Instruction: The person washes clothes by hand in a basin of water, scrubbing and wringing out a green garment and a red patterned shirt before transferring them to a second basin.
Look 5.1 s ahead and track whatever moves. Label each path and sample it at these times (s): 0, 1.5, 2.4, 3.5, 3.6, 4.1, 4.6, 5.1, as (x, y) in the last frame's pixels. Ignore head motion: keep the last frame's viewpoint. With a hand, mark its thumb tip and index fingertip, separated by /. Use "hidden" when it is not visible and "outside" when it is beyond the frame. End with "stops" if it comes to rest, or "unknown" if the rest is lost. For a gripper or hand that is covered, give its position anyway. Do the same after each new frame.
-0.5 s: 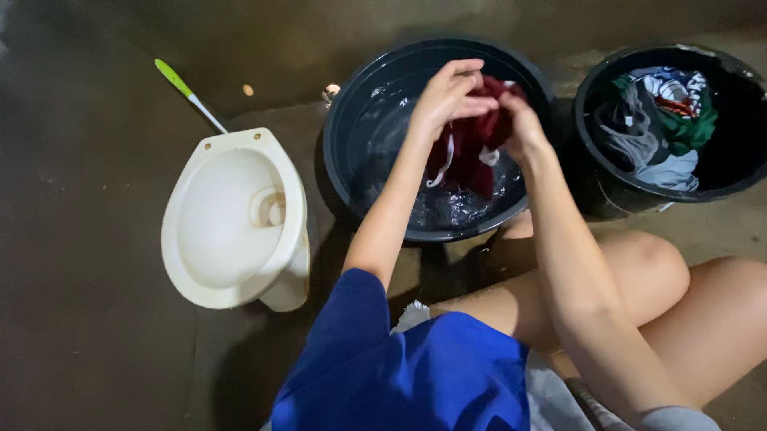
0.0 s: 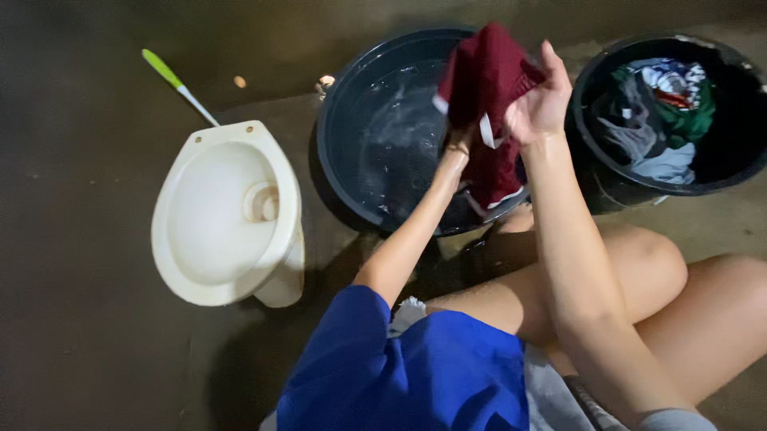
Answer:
dark red garment with white trim: (489, 108) (464, 146) (472, 109) (450, 115) (454, 122) (454, 138) (450, 122) (435, 180)
left hand: (466, 131)/(464, 124) (475, 88)/(482, 90) (410, 87)/(411, 82) (399, 148)/(418, 141) (407, 126)/(420, 120) (449, 100)/(441, 107) (379, 108)/(369, 99) (427, 247)/(428, 209)
right hand: (550, 46)/(504, 38) (484, 128)/(461, 127) (528, 99)/(541, 88) (476, 43)/(463, 51) (489, 64)/(467, 83) (467, 124)/(463, 129) (504, 92)/(505, 99) (457, 231)/(460, 224)

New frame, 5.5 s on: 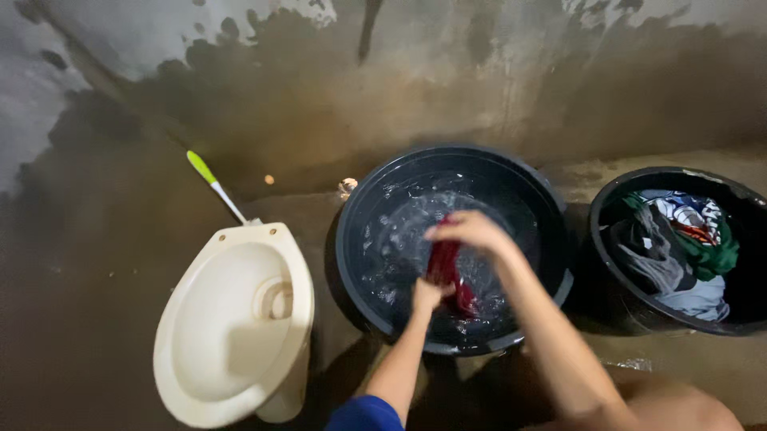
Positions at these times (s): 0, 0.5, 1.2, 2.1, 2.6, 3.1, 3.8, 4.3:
dark red garment with white trim: (448, 266) (479, 234) (479, 251) (496, 250) (486, 275) (542, 278) (651, 279) (753, 243)
left hand: (455, 289)/(438, 272) (468, 234)/(460, 213) (441, 235)/(469, 219) (512, 292)/(516, 287) (500, 328)/(503, 324) (545, 335)/(559, 326) (656, 296)/(664, 281) (731, 207)/(706, 189)
right hand: (438, 236)/(446, 235) (509, 232)/(480, 228) (485, 233)/(479, 219) (471, 217)/(477, 226) (460, 244)/(461, 244) (522, 238)/(520, 240) (665, 222)/(645, 236) outside

